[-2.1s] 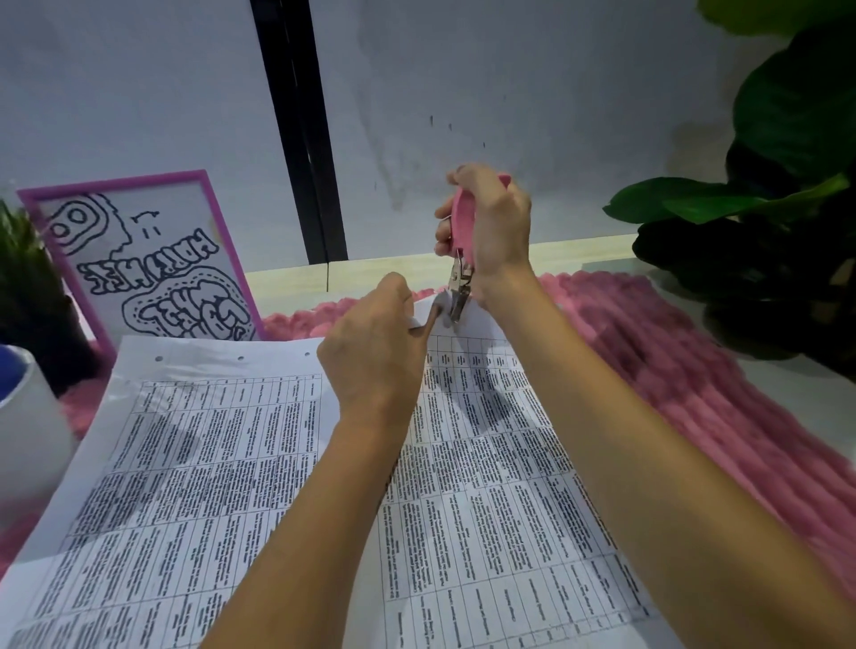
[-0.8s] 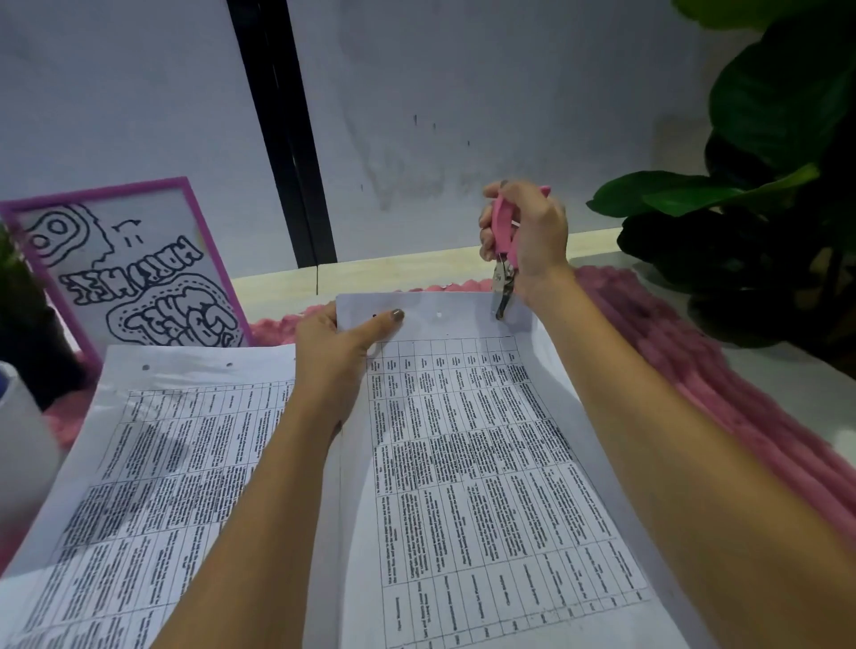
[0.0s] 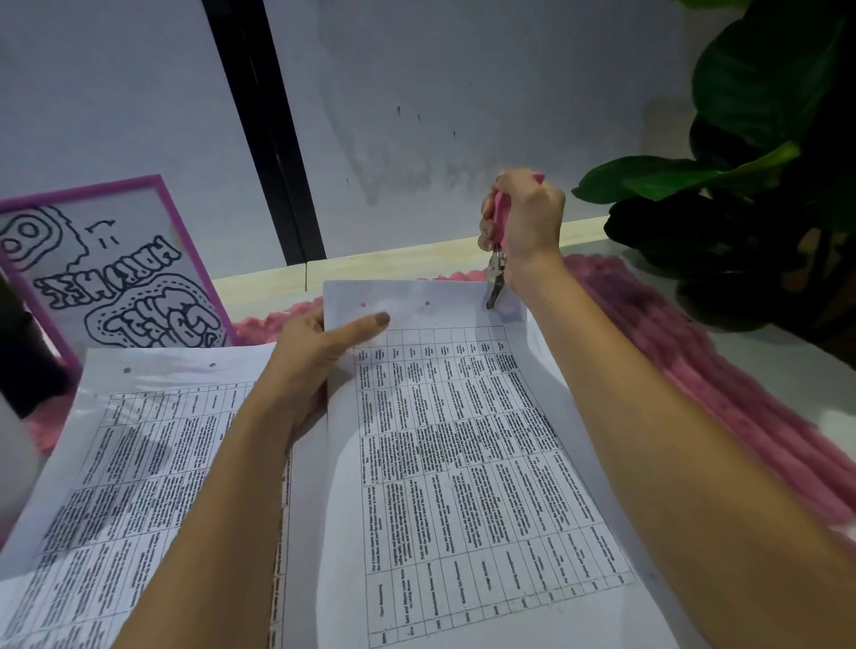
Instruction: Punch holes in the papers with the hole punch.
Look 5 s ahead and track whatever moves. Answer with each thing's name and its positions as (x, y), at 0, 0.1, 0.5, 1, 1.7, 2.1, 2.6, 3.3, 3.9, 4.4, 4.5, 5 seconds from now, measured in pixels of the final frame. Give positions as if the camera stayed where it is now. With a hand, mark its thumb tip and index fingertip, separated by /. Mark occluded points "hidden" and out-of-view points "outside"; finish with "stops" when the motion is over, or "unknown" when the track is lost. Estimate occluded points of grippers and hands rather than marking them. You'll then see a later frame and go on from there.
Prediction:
pink hole punch: (498, 246) (502, 245) (508, 257) (522, 258) (543, 241) (538, 277) (576, 198) (641, 38) (310, 342) (355, 336) (401, 311) (442, 314)
printed paper sheet: (465, 455) (468, 455) (467, 454) (462, 439) (480, 419) (482, 396) (448, 302) (383, 153) (155, 548) (169, 513) stops
printed paper sheet: hidden hidden hidden hidden hidden hidden (462, 528) (462, 528) (462, 528) (462, 528) (462, 528) (461, 423)
left hand: (387, 320)/(381, 307) (397, 345)/(390, 328) (398, 346)/(384, 337) (403, 262)/(364, 217) (494, 276)/(483, 286) (496, 228)/(468, 237) (352, 288)/(352, 280) (241, 204)/(180, 149) outside outside/(7, 465) (91, 458)/(114, 405) (362, 362)/(356, 320)
right hand: (494, 193)/(494, 202) (500, 196)/(502, 203) (506, 182)/(497, 199) (545, 179)/(529, 195) (581, 151)/(555, 170) (495, 296)/(508, 296) (499, 190)/(513, 212) (548, 51)/(557, 76) (316, 389)/(315, 367) (356, 341)/(369, 331) (406, 321)/(411, 325) (438, 312)/(429, 319)

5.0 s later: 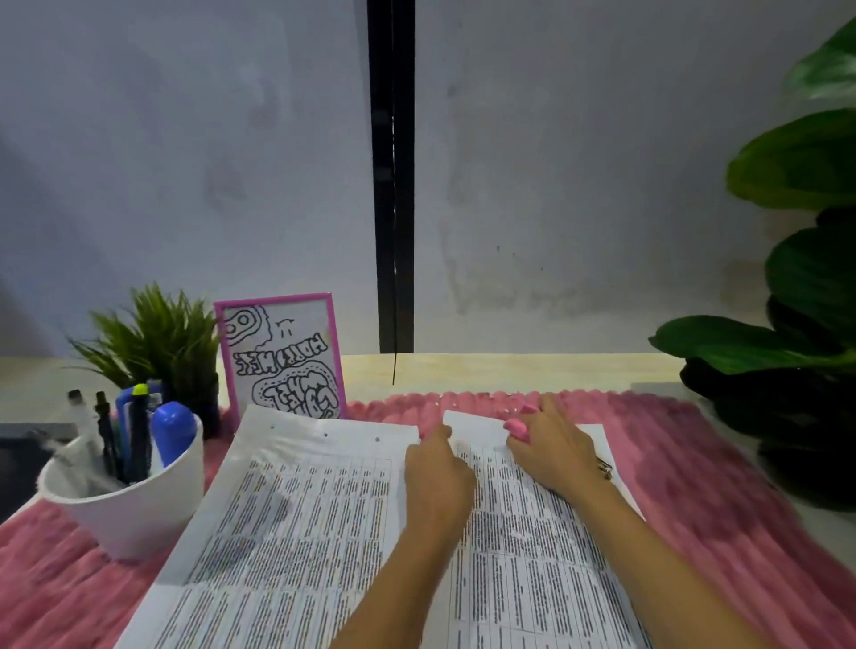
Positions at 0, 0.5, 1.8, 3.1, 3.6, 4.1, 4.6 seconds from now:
pink hole punch: (519, 430) (523, 421) (506, 338) (503, 359) (500, 362) (555, 363) (549, 367)
printed paper sheet: (535, 542) (523, 540) (505, 532) (511, 544) (515, 547) (533, 553) (538, 554)
left hand: (446, 461)/(446, 422) (442, 446)/(440, 414) (450, 408)/(458, 415) (453, 413)/(460, 424) (466, 411)/(465, 434) (465, 401)/(462, 418) (472, 399)/(464, 417)
right hand: (516, 427)/(506, 431) (511, 424)/(512, 417) (548, 282)/(502, 290) (524, 310)/(499, 327) (519, 305)/(485, 323) (590, 300)/(545, 319) (577, 303)/(538, 325)

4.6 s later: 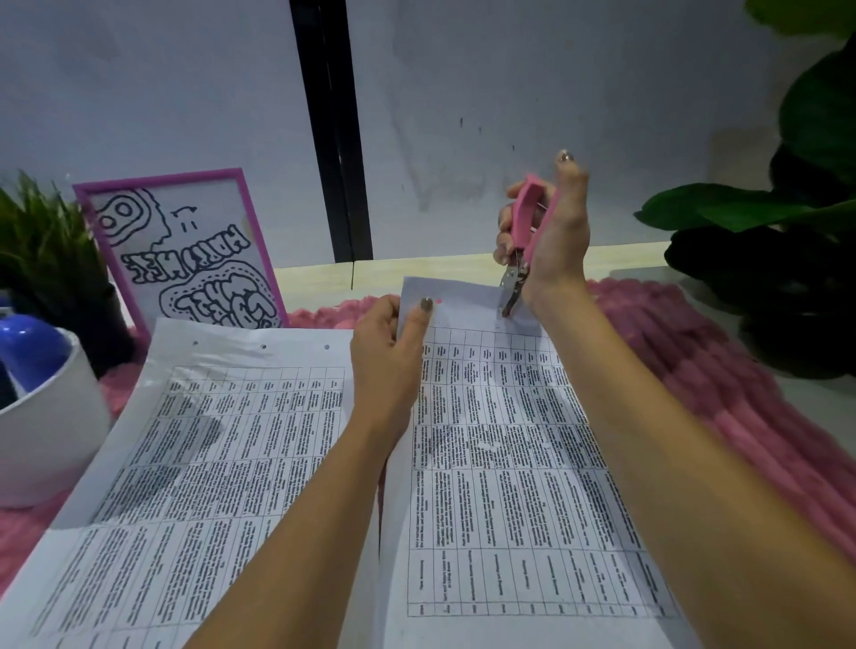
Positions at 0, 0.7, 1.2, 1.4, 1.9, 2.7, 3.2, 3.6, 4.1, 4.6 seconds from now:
pink hole punch: (522, 246) (526, 247) (531, 240) (535, 240) (517, 225) (501, 228) (487, 233) (468, 240) (490, 235) (555, 236)
left hand: (430, 289)/(424, 313) (453, 327)/(453, 322) (454, 319)/(448, 317) (452, 316)/(447, 317) (445, 309)/(429, 345) (460, 295)/(419, 304) (462, 281)/(392, 233) (468, 301)/(455, 304) (466, 304)/(452, 304) (421, 317)/(418, 305)
right hand: (557, 157)/(508, 194) (545, 179)/(517, 204) (570, 150)/(511, 183) (573, 157)/(515, 182) (542, 133)/(500, 173) (522, 138)/(484, 170) (500, 145)/(463, 173) (480, 161)/(441, 185) (479, 154)/(452, 193) (572, 149)/(526, 183)

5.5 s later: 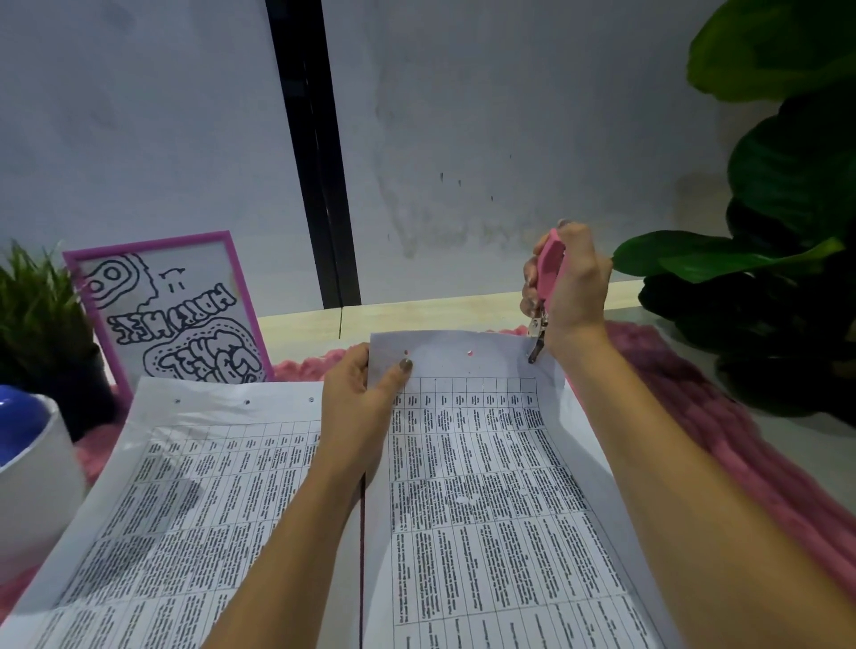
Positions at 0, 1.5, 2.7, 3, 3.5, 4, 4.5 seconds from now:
pink hole punch: (544, 292) (555, 299) (748, 132) (774, 64) (354, 379) (350, 412) (439, 377)
printed paper sheet: (488, 506) (498, 516) (520, 209) (495, 195) (161, 596) (198, 581) (197, 545)
left hand: (407, 363)/(402, 350) (525, 344)/(516, 352) (379, 257)/(382, 244) (331, 247)/(295, 196) (23, 578)/(33, 554) (11, 606)/(54, 576) (221, 501)/(251, 471)
right hand: (554, 229)/(536, 254) (592, 229)/(540, 246) (665, 102)/(658, 146) (660, 78)/(678, 141) (346, 430)/(350, 416) (341, 422)/(363, 397) (443, 383)/(430, 374)

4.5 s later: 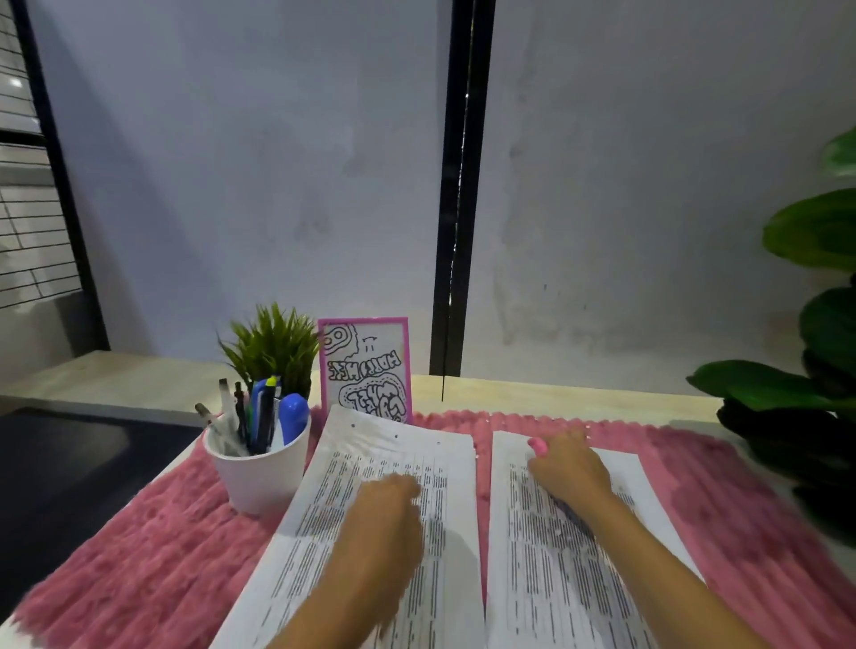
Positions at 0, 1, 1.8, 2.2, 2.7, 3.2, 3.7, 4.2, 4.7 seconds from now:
pink hole punch: (538, 447) (574, 417) (559, 382) (552, 388) (554, 388) (590, 394) (594, 396) (596, 400) (602, 400)
printed paper sheet: (582, 542) (568, 518) (559, 521) (559, 527) (563, 529) (577, 533) (580, 534) stops
left hand: (403, 493)/(416, 480) (498, 449)/(502, 433) (507, 451)/(521, 421) (509, 440)/(520, 425) (517, 451)/(532, 426) (517, 449)/(529, 427) (520, 451)/(531, 428) (522, 451)/(531, 428) (531, 451)/(535, 426)
right hand: (542, 452)/(529, 443) (549, 416)/(556, 372) (567, 336)/(550, 346) (556, 343)/(543, 356) (559, 345)/(545, 355) (595, 345)/(575, 354) (598, 347)/(583, 360) (600, 356)/(588, 364) (607, 358)/(583, 357)

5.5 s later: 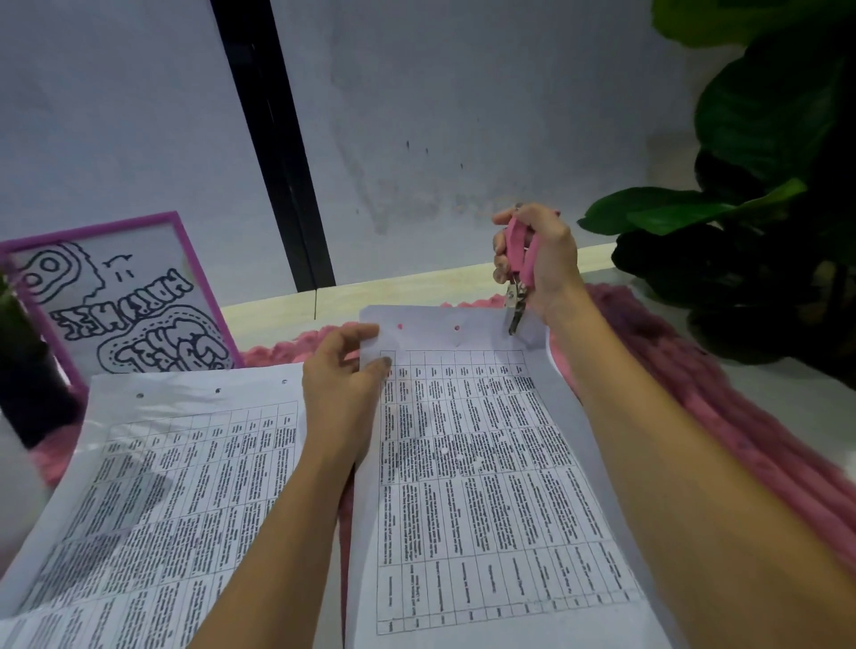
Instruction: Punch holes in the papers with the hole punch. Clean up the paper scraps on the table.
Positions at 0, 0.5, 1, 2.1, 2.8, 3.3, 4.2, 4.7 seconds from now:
pink hole punch: (519, 270) (516, 272) (514, 270) (573, 237) (718, 136) (699, 99) (307, 390) (382, 480)
printed paper sheet: (479, 462) (476, 461) (475, 462) (466, 450) (488, 245) (442, 194) (170, 569) (145, 603)
left hand: (387, 362)/(380, 329) (386, 361)/(380, 329) (404, 345)/(381, 294) (460, 293)/(474, 293) (373, 367)/(359, 356) (308, 404)/(287, 374) outside outside
right hand: (508, 218)/(492, 225) (510, 221)/(500, 230) (508, 209)/(489, 217) (520, 185)/(513, 170) (615, 111)/(625, 145) (603, 22)/(612, 92) (291, 384)/(328, 359) (296, 444)/(311, 362)

